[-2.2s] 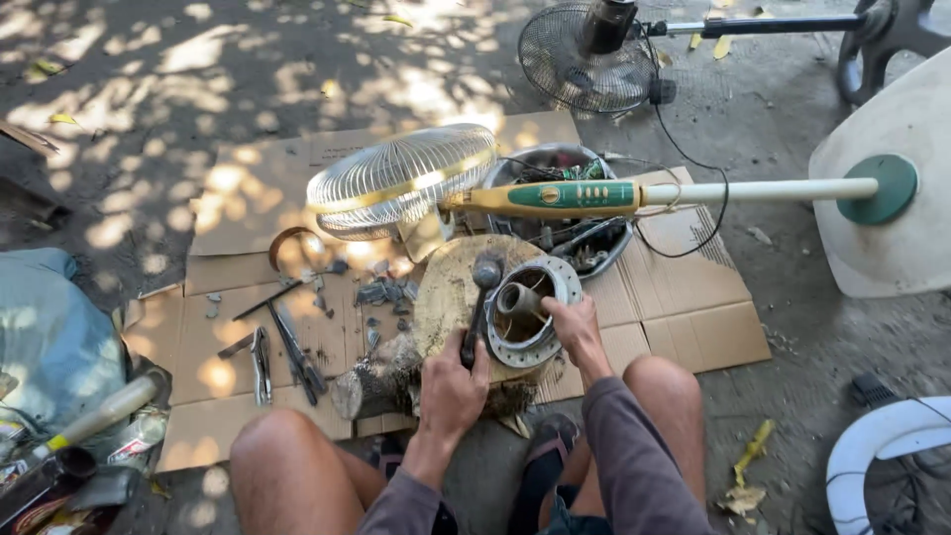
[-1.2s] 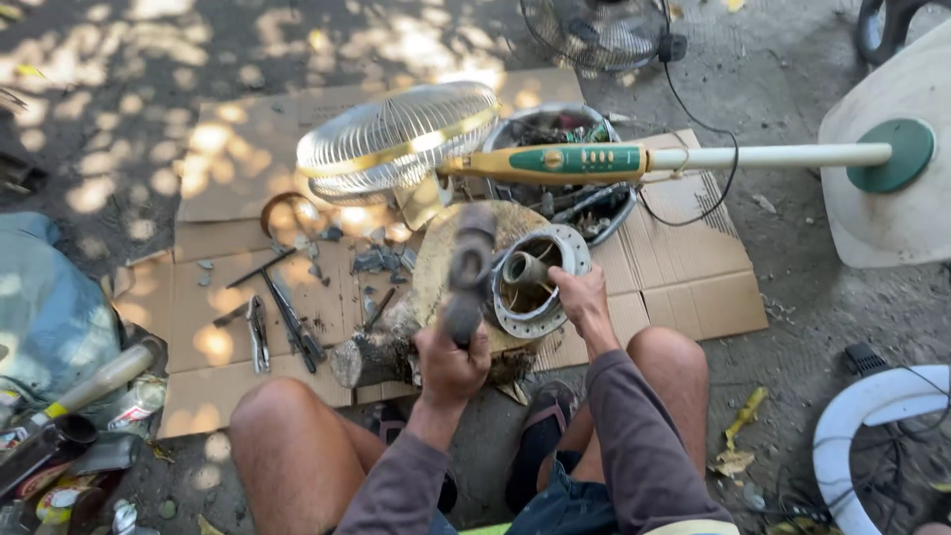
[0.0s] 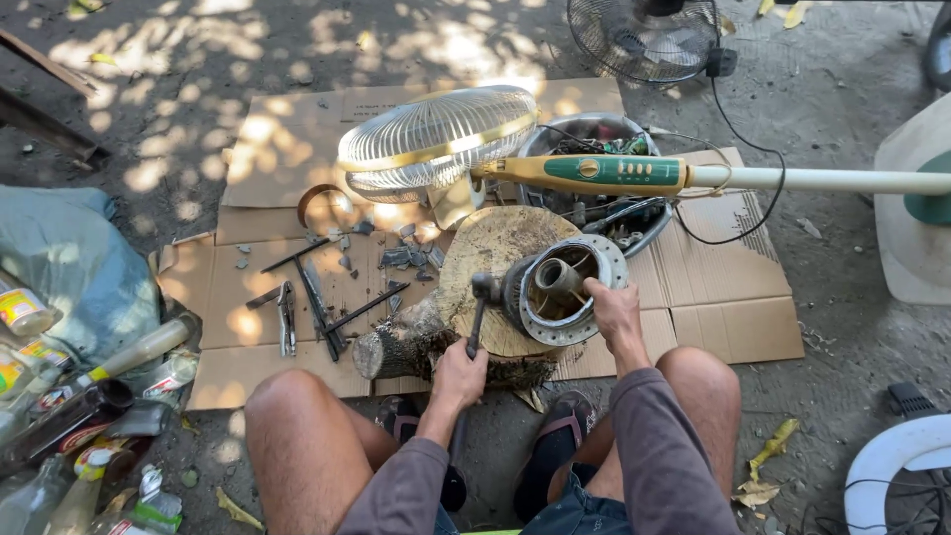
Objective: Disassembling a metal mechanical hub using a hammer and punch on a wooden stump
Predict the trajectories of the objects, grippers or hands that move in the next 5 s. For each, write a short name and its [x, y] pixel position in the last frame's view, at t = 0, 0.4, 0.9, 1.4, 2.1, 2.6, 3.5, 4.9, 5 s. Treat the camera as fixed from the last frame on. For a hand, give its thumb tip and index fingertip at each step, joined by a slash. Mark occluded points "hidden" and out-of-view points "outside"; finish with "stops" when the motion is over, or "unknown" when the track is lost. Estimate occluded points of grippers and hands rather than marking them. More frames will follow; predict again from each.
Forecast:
ball-peen hammer: [478, 315] [432, 312] [462, 299] [460, 312] [479, 309] [480, 312] [482, 311] [498, 315] [493, 314]
silver metal wheel hub: [568, 290] [565, 293] [568, 297] [570, 301] [589, 297] [589, 272] [575, 297] [566, 302] [562, 305]
left hand: [487, 357]/[483, 367] [449, 312]/[450, 323] [463, 274]/[467, 281] [471, 314]/[471, 323] [481, 349]/[480, 344] [481, 350]/[481, 351] [484, 351]/[484, 350] [499, 351]/[496, 361] [491, 353]/[490, 363]
right hand: [581, 288]/[585, 290] [575, 291]/[582, 292] [586, 300]/[595, 299] [614, 272]/[625, 272] [621, 298]/[642, 289] [581, 294]/[591, 277] [621, 259]/[631, 267] [595, 274]/[600, 300] [592, 274]/[601, 301]

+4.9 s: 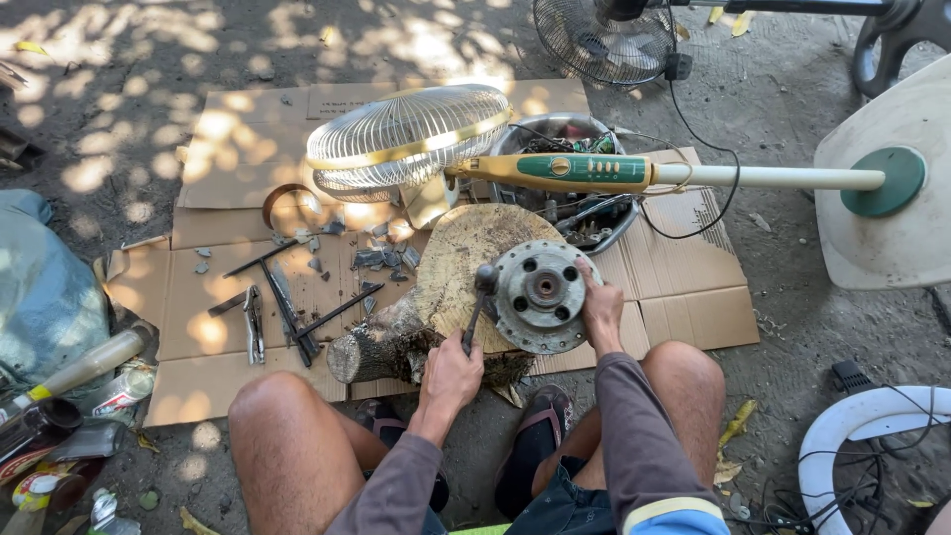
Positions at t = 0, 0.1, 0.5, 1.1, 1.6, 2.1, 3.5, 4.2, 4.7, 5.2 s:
ball-peen hammer: [477, 309] [471, 308] [469, 309] [529, 306] [520, 321] [515, 313] [439, 294] [418, 284] [490, 345] [509, 363]
silver metal wheel hub: [542, 296] [538, 298] [580, 293] [589, 311] [573, 314] [576, 309] [578, 313] [572, 301] [577, 306] [582, 303]
left hand: [478, 345]/[475, 356] [471, 347]/[469, 357] [471, 348]/[470, 354] [525, 339]/[522, 343] [517, 354]/[505, 329] [512, 352]/[504, 358] [533, 290]/[523, 288] [535, 286]/[519, 271] [492, 385]/[483, 382] [503, 407]/[496, 413]
right hand: [571, 267]/[575, 293] [568, 268]/[576, 294] [611, 261]/[619, 288] [628, 293]/[622, 316] [618, 290]/[611, 327] [616, 286]/[614, 312] [620, 295]/[616, 323] [620, 282]/[611, 314] [624, 290]/[619, 319] [628, 283]/[620, 318]

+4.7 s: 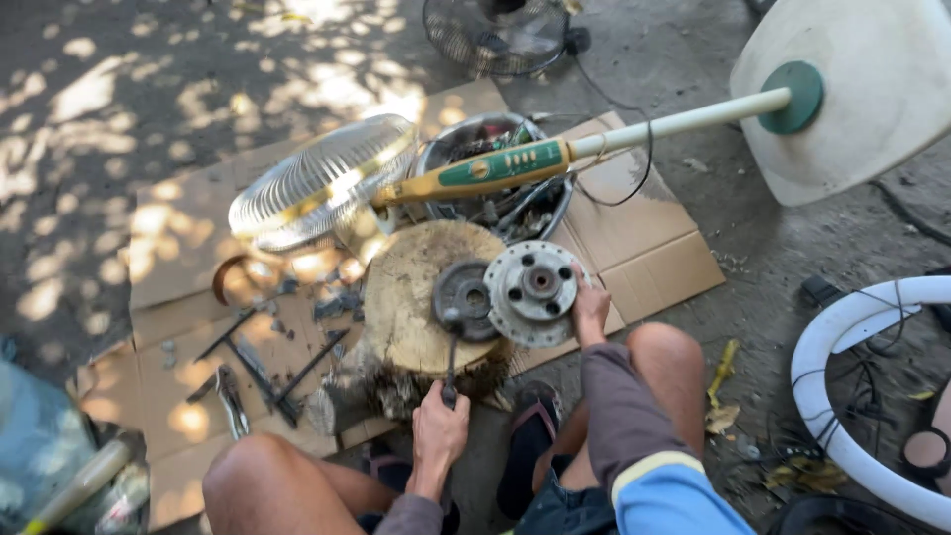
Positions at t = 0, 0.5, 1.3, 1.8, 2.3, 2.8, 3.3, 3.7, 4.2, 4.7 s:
ball-peen hammer: [452, 357] [474, 370] [478, 323] [346, 335] [465, 335] [480, 329] [474, 323] [210, 402] [462, 311] [478, 334]
left hand: [461, 396]/[455, 395] [478, 414]/[474, 421] [486, 357]/[486, 352] [446, 285]/[436, 283] [477, 384]/[460, 387] [482, 380]/[477, 374] [485, 377]/[484, 377] [431, 307]/[414, 315] [470, 367]/[466, 373] [481, 393]/[473, 387]

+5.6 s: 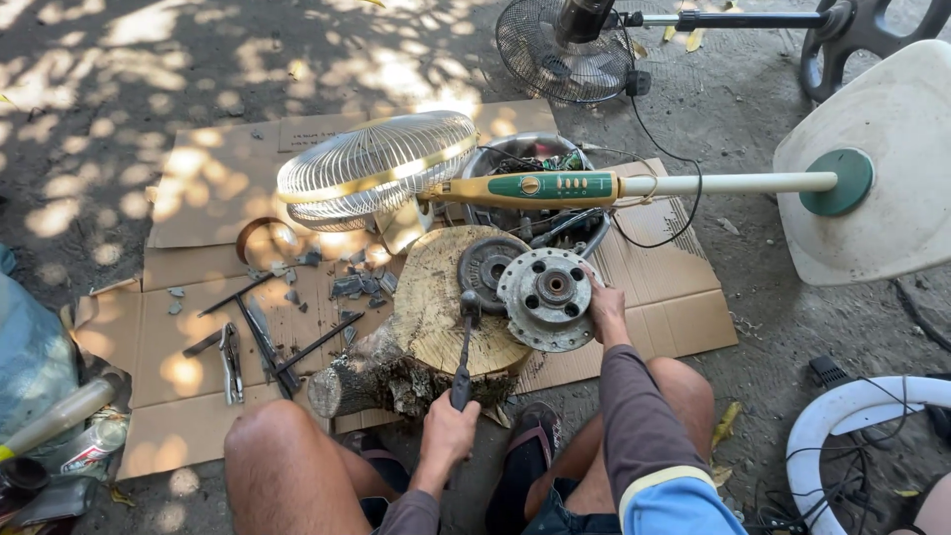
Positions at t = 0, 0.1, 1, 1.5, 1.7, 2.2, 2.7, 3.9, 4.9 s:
ball-peen hammer: [465, 346] [469, 346] [479, 300] [410, 231] [189, 317] [447, 271] [456, 315] [479, 259] [475, 265]
dark round weight plate: [489, 272] [489, 272] [489, 272] [489, 272] [489, 272] [489, 272] [489, 272] [480, 251] [464, 249]
left hand: [473, 405]/[470, 406] [469, 408]/[469, 406] [487, 347]/[484, 343] [472, 281]/[451, 270] [447, 245]/[408, 243] [464, 326]/[461, 325] [467, 372]/[459, 367] [480, 301]/[473, 296] [485, 274]/[483, 289]
right hand: [582, 267]/[589, 291] [584, 265]/[599, 283] [580, 273]/[582, 302] [574, 270]/[580, 298] [573, 270]/[581, 298] [566, 273]/[571, 298] [564, 263]/[577, 290] [592, 285]/[589, 314] [585, 284]/[576, 305]

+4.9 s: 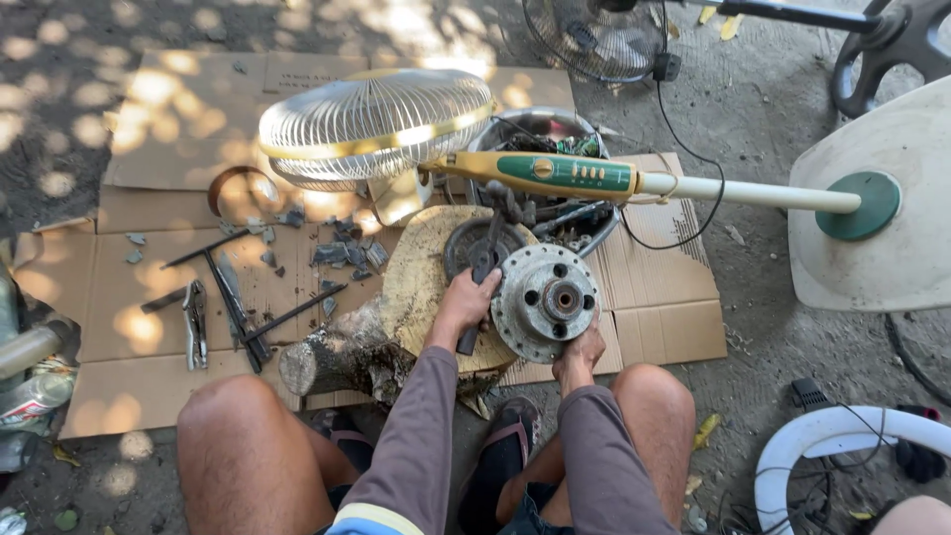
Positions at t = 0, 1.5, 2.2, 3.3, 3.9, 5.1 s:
ball-peen hammer: [484, 265] [450, 291] [466, 316] [463, 315] [244, 267] [471, 311]
dark round weight plate: [481, 253] [470, 311] stops
left hand: [495, 276]/[489, 290] [465, 346]/[462, 340] [472, 381]/[466, 371] [470, 382]/[465, 371] [440, 299]/[414, 287] [483, 354]/[477, 359]
right hand: [594, 300]/[580, 318] [579, 280]/[581, 302] [575, 276]/[581, 300] [576, 276]/[581, 300] [579, 268]/[583, 288] [597, 294]/[595, 314]

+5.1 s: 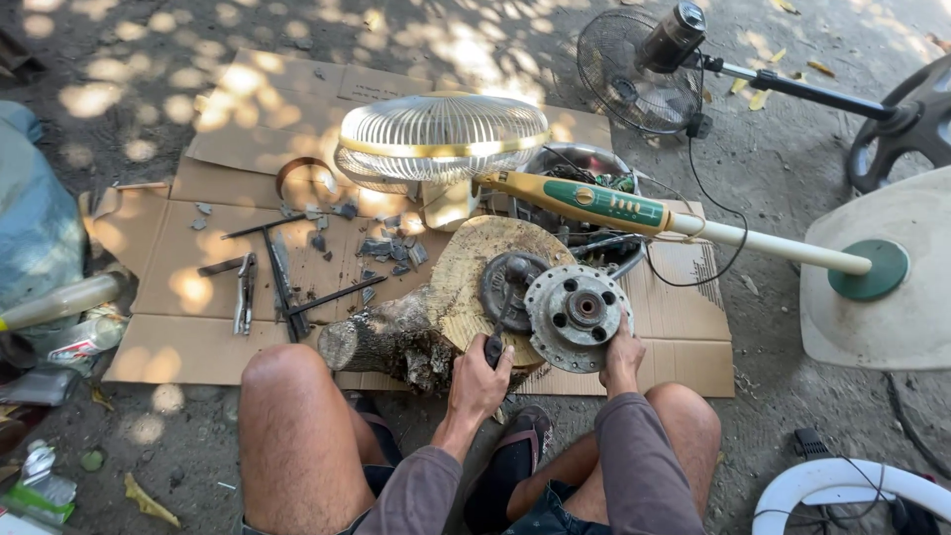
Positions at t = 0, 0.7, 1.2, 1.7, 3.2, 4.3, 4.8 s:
ball-peen hammer: [504, 309] [496, 264] [483, 344] [484, 247] [475, 282] [489, 230] [482, 315]
silver metal wheel hub: [576, 317] [573, 316] [571, 324] [581, 317] [554, 322] [563, 317] [562, 315]
dark round weight plate: [511, 291] [511, 291] [511, 291] [511, 291] [490, 303] [511, 307] [511, 307]
left hand: [512, 351]/[504, 356] [509, 318]/[502, 312] [482, 395]/[476, 390] [545, 303]/[542, 278] [489, 315]/[479, 320] [538, 283]/[531, 282] [486, 360]/[476, 363]
right hand: [620, 310]/[614, 331] [616, 301]/[615, 318] [613, 306]/[618, 321] [626, 308]/[623, 322] [599, 306]/[597, 320] [609, 310]/[603, 325] [601, 307]/[603, 329]

